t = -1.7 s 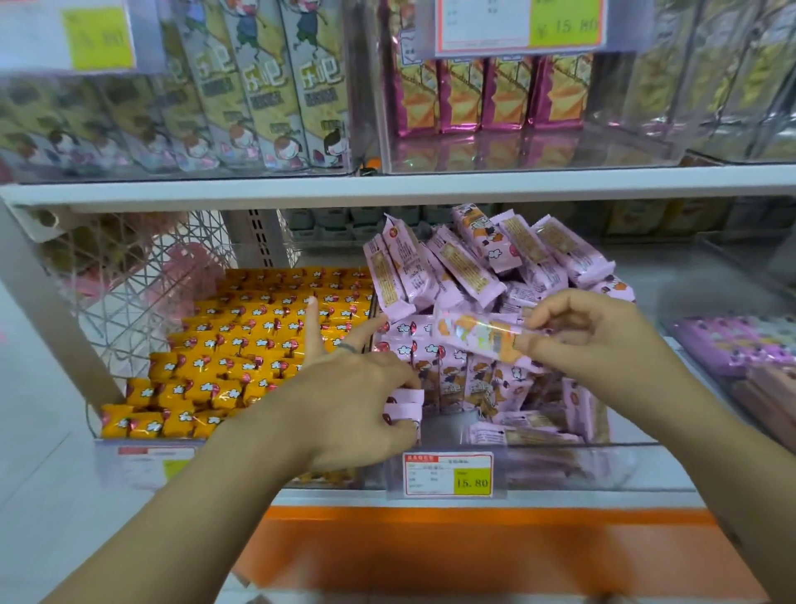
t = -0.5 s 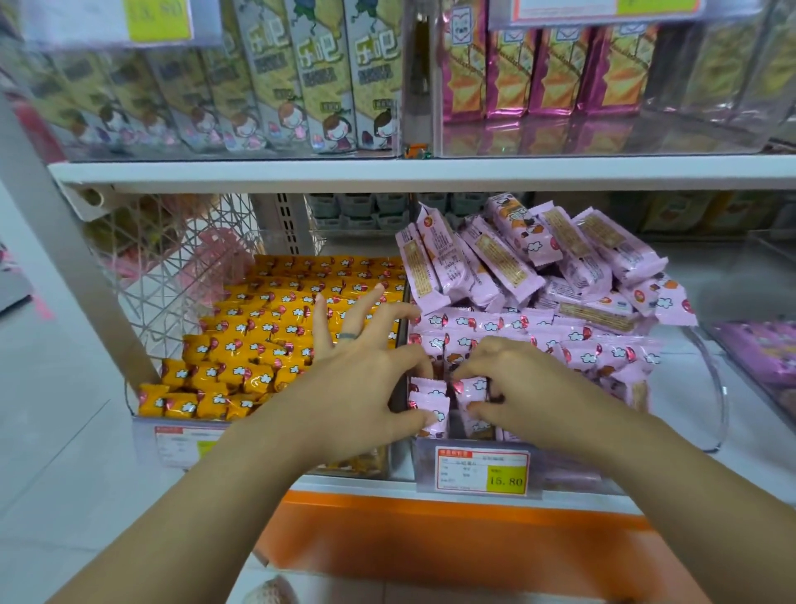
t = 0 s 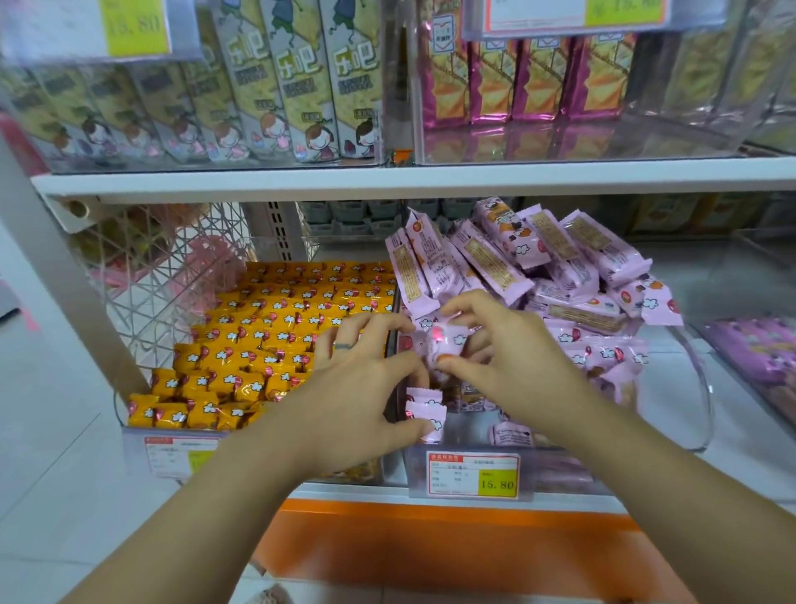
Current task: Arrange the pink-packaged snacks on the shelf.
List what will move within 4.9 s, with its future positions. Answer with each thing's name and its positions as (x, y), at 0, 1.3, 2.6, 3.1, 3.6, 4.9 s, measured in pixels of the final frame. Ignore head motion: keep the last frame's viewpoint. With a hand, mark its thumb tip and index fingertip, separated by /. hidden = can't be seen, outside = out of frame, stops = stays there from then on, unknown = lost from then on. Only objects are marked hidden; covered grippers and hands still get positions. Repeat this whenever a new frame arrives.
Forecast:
pink snack packet: (512, 435) hidden (600, 345) (655, 395) (656, 397) (711, 350)
pink snack packet: hidden hidden (564, 428) (564, 428) (555, 428) (618, 363)
left hand: (437, 426)/(426, 389) (463, 394)/(469, 380) (599, 357)/(604, 279) (531, 432)/(524, 432) (526, 425)/(526, 429) (585, 318)/(596, 332)
right hand: (432, 359)/(431, 319) (478, 425)/(471, 432) (602, 364)/(591, 307) (632, 392)/(665, 373) (632, 392)/(663, 371) (707, 325)/(677, 299)

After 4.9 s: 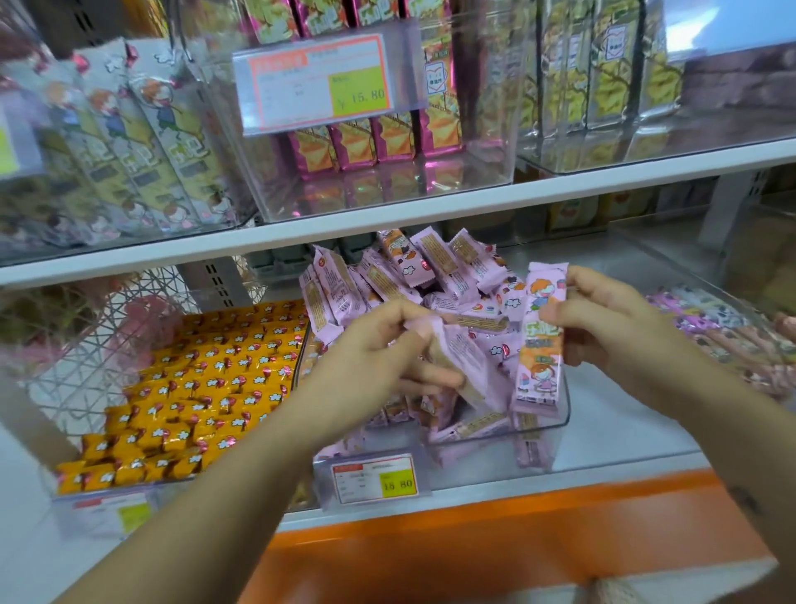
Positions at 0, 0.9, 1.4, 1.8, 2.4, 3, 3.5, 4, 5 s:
pink snack packet: (541, 336) (408, 345) (396, 360) (359, 425) (358, 435) stops
pink snack packet: (458, 361) (369, 350) (318, 331) (338, 383) hidden hidden hidden hidden hidden
pink snack packet: hidden hidden (413, 408) (417, 403) (423, 395) (380, 368) (345, 365) (341, 364) (343, 406)
left hand: (437, 326)/(445, 337) (366, 371)/(362, 305) (302, 328)/(292, 305) (347, 370)/(341, 376) (374, 412)/(358, 413) (372, 418)/(368, 403) (370, 419)/(365, 408) (365, 394)/(367, 387) (362, 415)/(374, 382)
right hand: (532, 316)/(516, 297) (404, 330)/(399, 296) (389, 367)/(376, 311) (349, 442)/(344, 404) (433, 358)/(445, 348) (400, 360)/(392, 347) (357, 366)/(356, 362) (348, 369)/(349, 355) (342, 438)/(344, 415)

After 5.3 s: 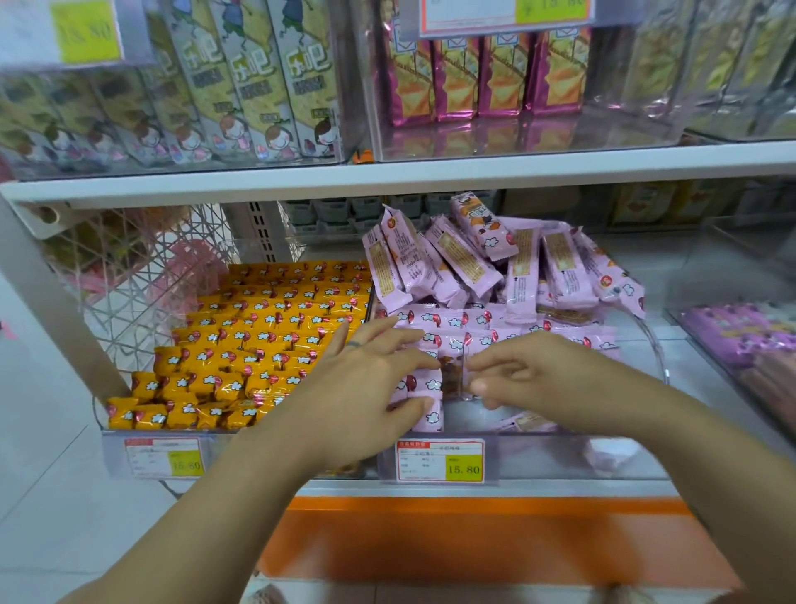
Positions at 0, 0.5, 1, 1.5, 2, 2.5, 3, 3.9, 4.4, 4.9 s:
pink snack packet: (525, 423) (525, 423) (546, 417) (561, 350) (725, 299) (763, 327) (733, 355) (492, 384) (460, 388) hidden
pink snack packet: (614, 395) (614, 395) (614, 395) (614, 395) (614, 395) (619, 413) (629, 384) hidden hidden hidden
left hand: (438, 390)/(446, 353) (541, 393)/(549, 379) (511, 406)/(525, 395) (540, 286)/(561, 307) (594, 357)/(587, 348) (609, 385)/(618, 365) (606, 402)/(595, 393) (462, 371)/(478, 351) (478, 394)/(487, 360) (483, 394)/(490, 350)
right hand: (465, 386)/(453, 374) (606, 358)/(603, 355) (621, 356)/(615, 355) (611, 369)/(596, 325) (743, 301)/(758, 245) (751, 296)/(762, 247) (743, 330)/(718, 276) (470, 401)/(482, 366) (477, 406)/(477, 395) (570, 292)/(568, 274)

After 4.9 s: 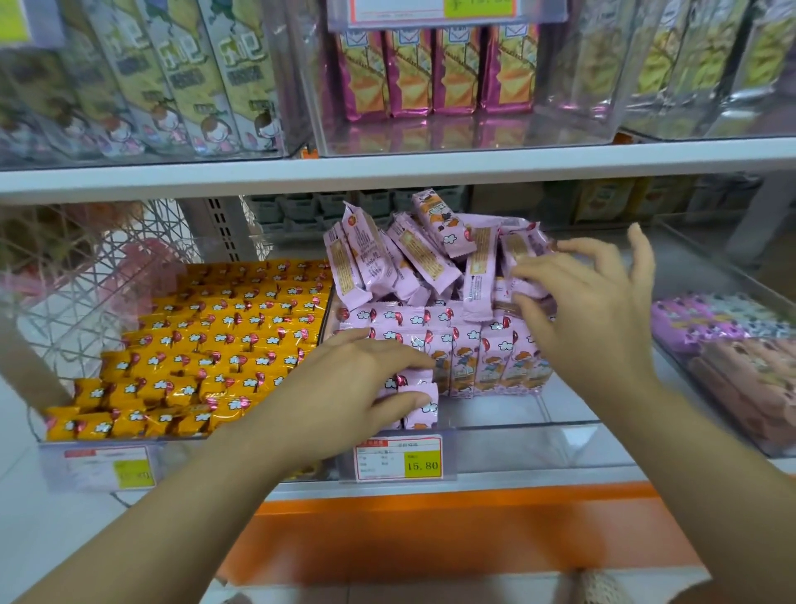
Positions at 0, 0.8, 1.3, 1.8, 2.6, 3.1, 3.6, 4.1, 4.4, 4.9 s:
pink snack packet: (521, 262) (475, 326) (434, 341) (476, 276) (422, 360) hidden hidden hidden hidden hidden
pink snack packet: (480, 271) (480, 271) (480, 271) (480, 271) (480, 271) (471, 392) (492, 336) (508, 324) (495, 308) (477, 311)
left hand: (439, 390)/(448, 346) (436, 397)/(434, 365) (431, 398)/(428, 373) (427, 400)/(421, 372) (419, 400)/(408, 388) (419, 401)/(415, 384) (438, 346)/(439, 308) (508, 342)/(515, 297) (494, 337)/(500, 271) (503, 329)/(488, 233)
right hand: (525, 287)/(523, 270) (499, 289)/(499, 264) (442, 369)/(459, 344) (446, 320)/(453, 258) (415, 345)/(410, 357) (449, 383)/(459, 371) (530, 338)/(547, 326) (523, 342)/(522, 319) (548, 302)/(546, 265) (570, 280)/(579, 252)

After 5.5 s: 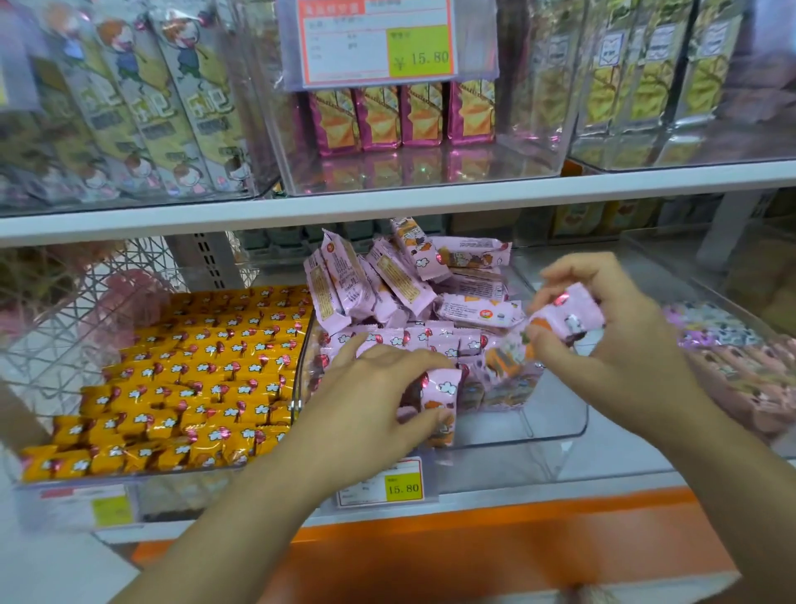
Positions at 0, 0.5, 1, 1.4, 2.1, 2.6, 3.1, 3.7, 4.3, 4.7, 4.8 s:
pink snack packet: (438, 401) (431, 387) (400, 431) stops
pink snack packet: (542, 331) (473, 392) (437, 414) (430, 410) (431, 408) (432, 422) (430, 394) stops
pink snack packet: (479, 311) (479, 311) (479, 311) (478, 311) (530, 298) (484, 361) (436, 435) stops
left hand: (462, 405)/(461, 352) (441, 389)/(442, 344) (428, 359)/(445, 344) (435, 390)/(431, 381) (428, 383)/(423, 388) (427, 381)/(424, 385) (435, 379)/(427, 386) (443, 404)/(437, 371) (425, 365)/(423, 352) (358, 314)/(356, 273) (367, 317)/(360, 267)
right hand: (521, 324)/(538, 286) (469, 400)/(476, 359) (429, 411)/(442, 394) (485, 318)/(490, 288) (520, 339)/(531, 312) (494, 370)/(492, 312) (434, 433)/(435, 426) (489, 373)/(462, 375) (496, 357)/(463, 350) (417, 298)/(419, 248) (403, 291)/(406, 242)

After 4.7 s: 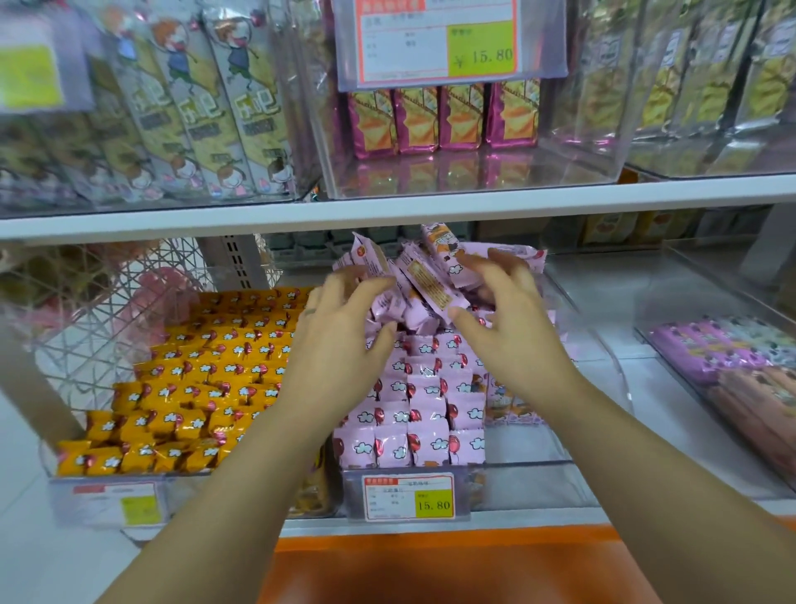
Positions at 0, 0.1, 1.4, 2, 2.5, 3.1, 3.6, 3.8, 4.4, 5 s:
pink snack packet: (374, 266) (372, 265) (395, 284) (434, 320) (431, 320) (458, 323) (514, 368) (497, 399) (502, 410) (502, 410)
pink snack packet: (449, 254) (444, 251) (484, 280) (487, 301) (494, 345) (500, 346) (523, 401) (503, 437) (503, 445) (506, 446)
pink snack packet: (360, 300) (360, 300) (360, 300) (360, 300) (360, 300) (360, 300) (360, 300) (360, 300) (359, 296) (431, 303)
left hand: (389, 320)/(388, 278) (398, 323)/(391, 272) (419, 317)/(419, 289) (425, 291)/(443, 298) (396, 304)/(409, 300) (454, 357)/(454, 311) (454, 388)/(470, 368) (465, 409)/(464, 386) (391, 348)/(380, 308) (372, 296)/(394, 295)
right hand: (450, 307)/(453, 255) (435, 299)/(440, 248) (484, 299)/(496, 251) (493, 333)/(495, 274) (514, 360)/(532, 289) (538, 322)/(516, 295) (498, 413)/(518, 360) (483, 451)/(469, 360) (477, 438)/(462, 382) (504, 347)/(507, 301)

